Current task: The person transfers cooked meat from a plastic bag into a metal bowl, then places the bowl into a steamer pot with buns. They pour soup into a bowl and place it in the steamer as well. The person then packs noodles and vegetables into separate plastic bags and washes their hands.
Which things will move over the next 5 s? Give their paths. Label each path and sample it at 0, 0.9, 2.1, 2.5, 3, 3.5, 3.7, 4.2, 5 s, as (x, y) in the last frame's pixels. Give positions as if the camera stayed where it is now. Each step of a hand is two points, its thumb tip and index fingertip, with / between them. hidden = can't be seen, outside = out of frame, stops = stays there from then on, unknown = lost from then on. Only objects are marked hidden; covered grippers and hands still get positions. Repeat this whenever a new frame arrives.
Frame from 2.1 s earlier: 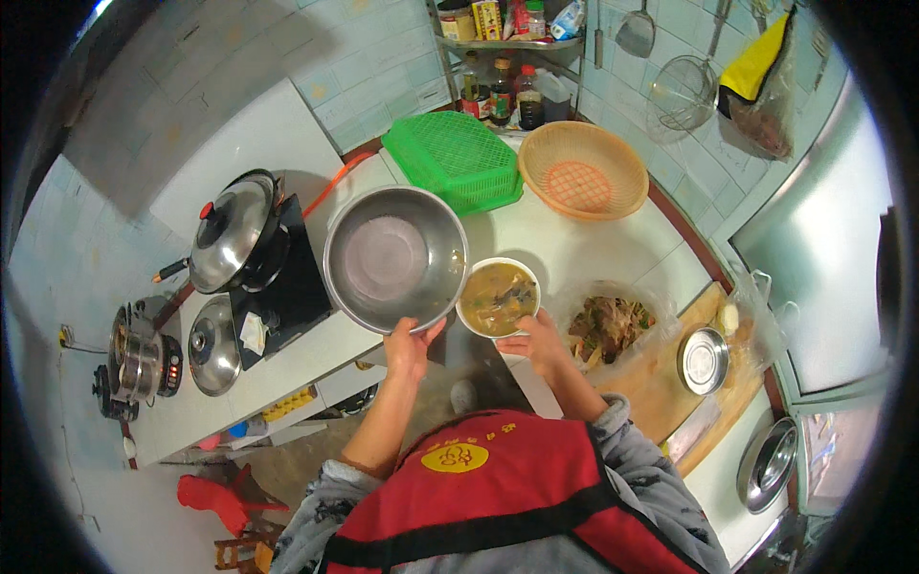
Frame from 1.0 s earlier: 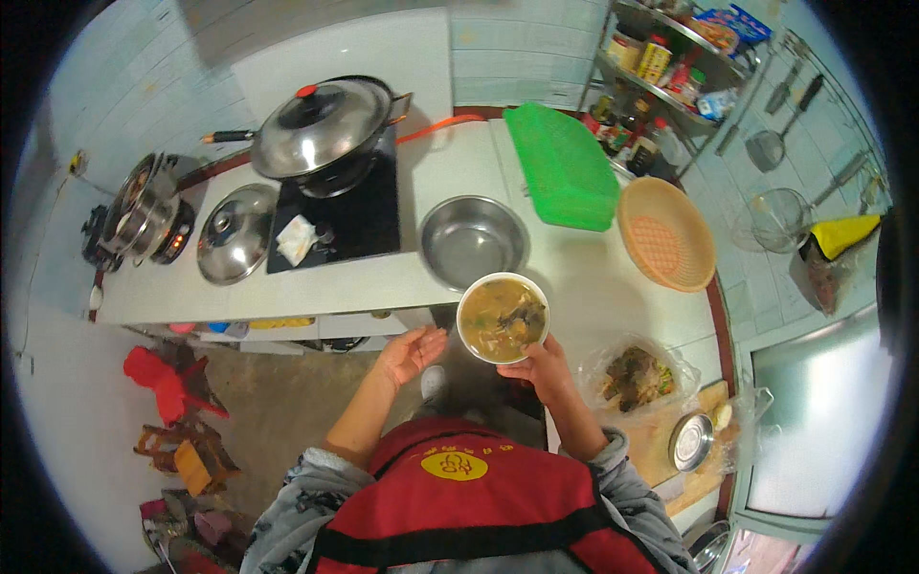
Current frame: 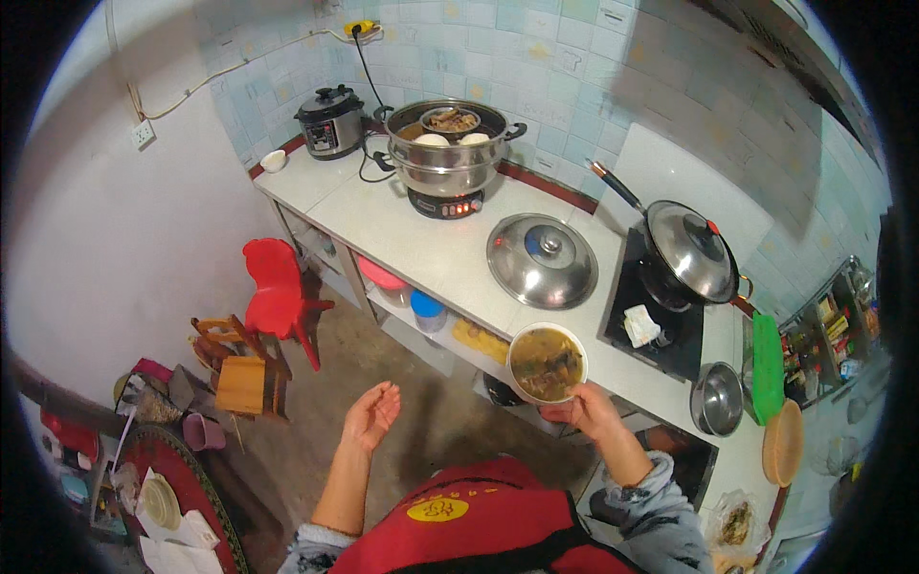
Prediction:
white bowl of soup: (547, 364) (492, 209) (486, 210) (493, 211) (493, 207) (492, 210) (493, 209) (494, 211) (469, 128)
white steamed bun: (431, 141) (431, 141) (431, 141) (430, 144) (434, 157) (436, 147) (445, 118) (461, 90) (480, 125)
left hand: (378, 389)/(386, 384) (357, 203)/(362, 200) (405, 112)/(413, 101) (420, 156)/(446, 140) (424, 164)/(453, 158) (420, 156)/(444, 146) (435, 127)/(456, 113) (450, 86)/(475, 93) (474, 119)/(485, 106)
right hand: (568, 389)/(552, 383) (520, 237)/(512, 239) (492, 245)/(498, 254) (499, 245)/(505, 254) (501, 240)/(507, 245) (499, 241)/(505, 247) (500, 241)/(506, 246) (497, 243)/(504, 246) (491, 154)/(490, 164)

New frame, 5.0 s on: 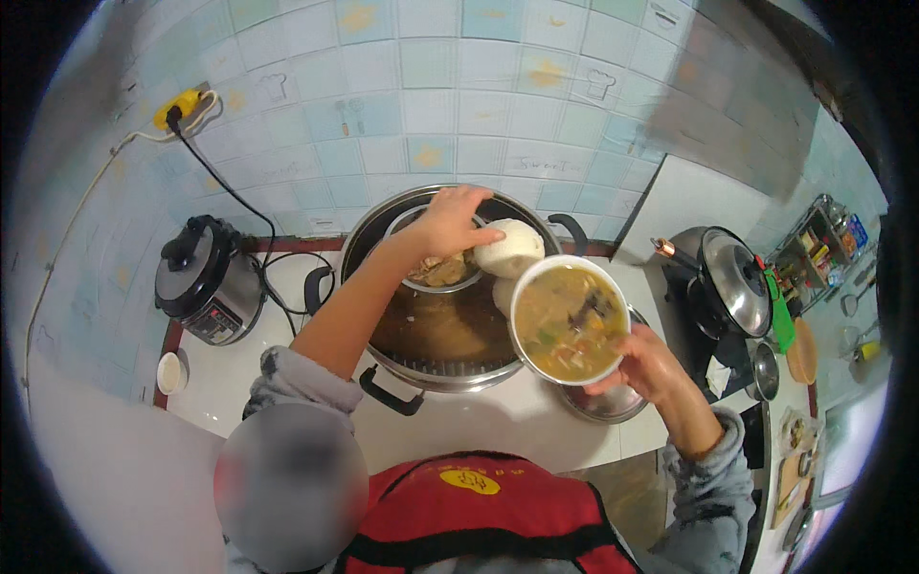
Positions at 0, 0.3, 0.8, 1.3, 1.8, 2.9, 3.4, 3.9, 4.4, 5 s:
white bowl of soup: (570, 320) (482, 299) (465, 329) (454, 327) (454, 327) (454, 327) hidden hidden hidden hidden
domed steel steamer lid: (609, 385) (609, 385) (609, 385) (609, 385) (597, 356) (535, 292) (442, 269) (452, 276) stops
left hand: (491, 238)/(485, 196) (389, 243)/(387, 214) (322, 295)/(328, 276) (354, 319)/(360, 294) (315, 361)/(315, 345) (281, 388)/(281, 373) (252, 417)/(253, 404) (333, 400)/(340, 381) (577, 428)/(585, 414) (736, 457)/(739, 447)
right hand: (611, 345)/(588, 339) (533, 306)/(512, 305) (506, 327)/(493, 329) (591, 268)/(575, 271) (607, 350)/(622, 334) (599, 241)/(607, 208) (456, 215)/(476, 192) (508, 278)/(525, 251) (733, 545)/(729, 537) outside

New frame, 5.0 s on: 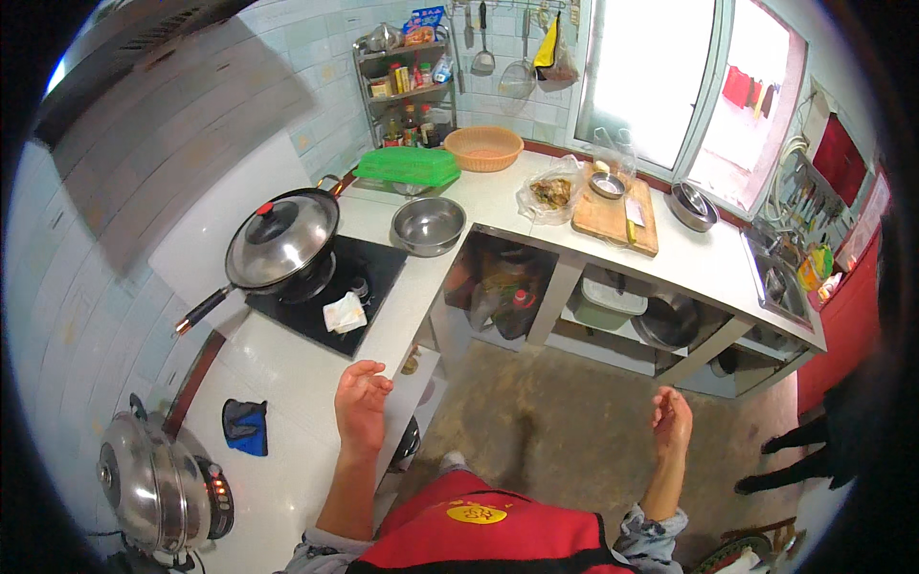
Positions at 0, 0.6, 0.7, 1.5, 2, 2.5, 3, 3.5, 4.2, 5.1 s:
green plastic basket: (408, 165) (408, 165) (408, 165) (408, 165) (408, 165) (411, 171) (410, 136) (480, 138) (484, 136) (477, 143)
clear plastic bag of yellowish food: hidden hidden hidden hidden hidden hidden (451, 102) (451, 102) (421, 159) (420, 147)
left hand: (366, 379)/(370, 363) (419, 251)/(422, 244) (430, 246)/(433, 239) (508, 208)/(508, 203) (466, 204)/(468, 202) (432, 194)/(433, 197) (419, 147)/(419, 148) (522, 165)/(518, 157) (406, 183)/(396, 185) (390, 139)/(393, 140)
right hand: (676, 390)/(664, 390) (642, 284)/(631, 288) (625, 280)/(615, 286) (658, 238)/(650, 242) (644, 227)/(639, 230) (595, 181)/(591, 184) (551, 163)/(547, 168) (526, 153)/(513, 168) (532, 143)/(527, 152) (581, 149)/(576, 152)

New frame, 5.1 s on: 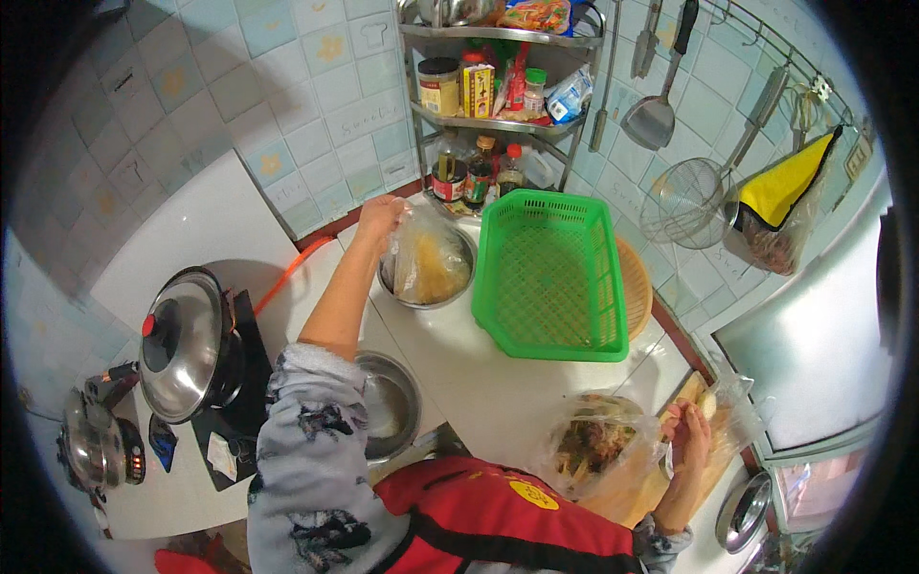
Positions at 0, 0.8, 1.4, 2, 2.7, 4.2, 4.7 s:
clear plastic bag of yellowish food: (428, 257) (421, 251) (428, 256) (434, 255) (431, 239) (356, 396) (354, 406)
left hand: (403, 202)/(408, 206) (394, 203)/(398, 203) (428, 249)/(415, 246) (425, 199)/(429, 206) (419, 157)/(418, 177) (297, 278)/(302, 312) (347, 341)/(353, 361)
right hand: (693, 406)/(683, 402) (694, 417)/(686, 411) (687, 415)/(678, 411) (690, 433)/(683, 427) (681, 430)/(673, 425) (435, 380)/(427, 373) (415, 367)/(411, 363)

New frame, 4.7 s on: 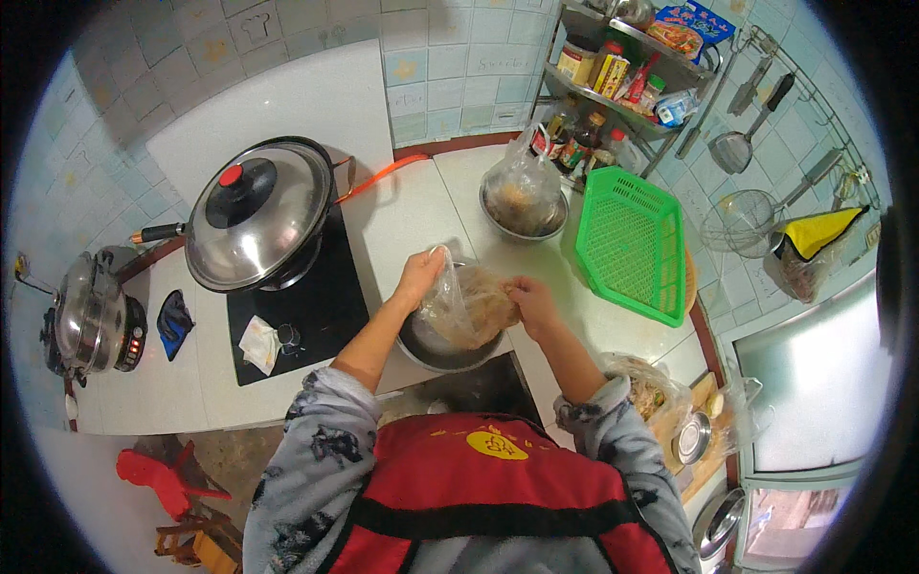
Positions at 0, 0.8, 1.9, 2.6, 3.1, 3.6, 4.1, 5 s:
clear plastic bag of yellowish food: (467, 301) (449, 315) (453, 290) (452, 285) (439, 270) (441, 269) (458, 277) (454, 273)
left hand: (441, 250)/(440, 271) (461, 298)/(463, 264) (435, 259)/(439, 251) (453, 278)/(451, 260) (431, 250)/(432, 242) (433, 252)/(433, 241) (463, 277)/(462, 257) (463, 267)/(465, 258)
right hand: (505, 289)/(500, 285) (468, 278)/(462, 274) (502, 282)/(503, 268) (472, 279)/(471, 251) (466, 291)/(466, 288) (470, 286)/(469, 273) (468, 281)/(477, 252) (443, 301)/(434, 297)

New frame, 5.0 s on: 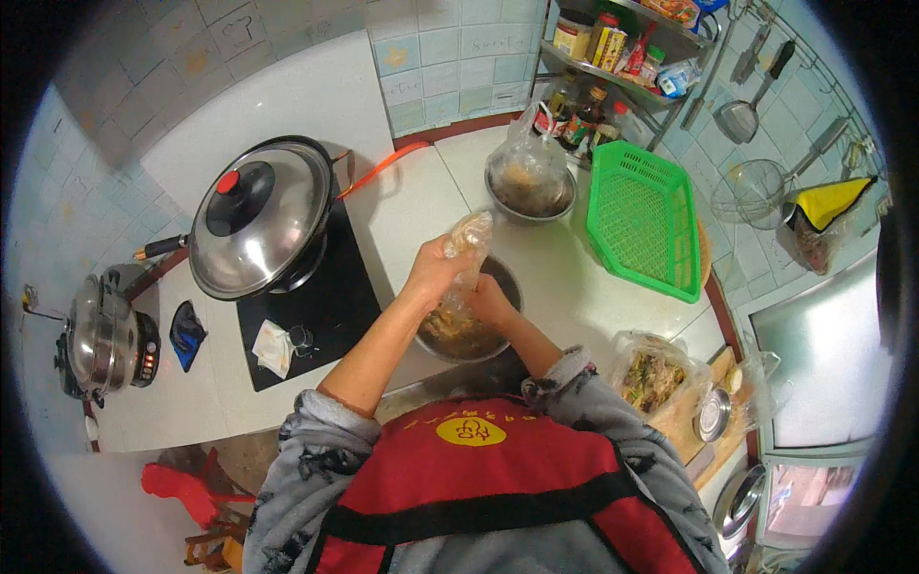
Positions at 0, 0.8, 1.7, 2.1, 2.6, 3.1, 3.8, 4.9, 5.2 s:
clear plastic bag of yellowish food: (465, 260) (469, 242) (475, 235) (469, 234) (467, 228) (453, 228) (440, 199) (459, 302) (457, 298)
left hand: (474, 253)/(476, 244) (476, 233)/(477, 223) (484, 220)/(482, 209) (478, 219)/(479, 207) (475, 213)/(476, 203) (461, 207)/(462, 196) (447, 174)/(446, 163) (461, 304)/(455, 288) (454, 277)/(441, 257)
right hand: (456, 289)/(447, 286) (456, 279)/(453, 286) (463, 279)/(454, 284) (459, 287)/(451, 290) (459, 290)/(451, 294) (461, 306)/(463, 302) (480, 325)/(475, 311) (477, 309)/(470, 296) (470, 313)/(467, 306)

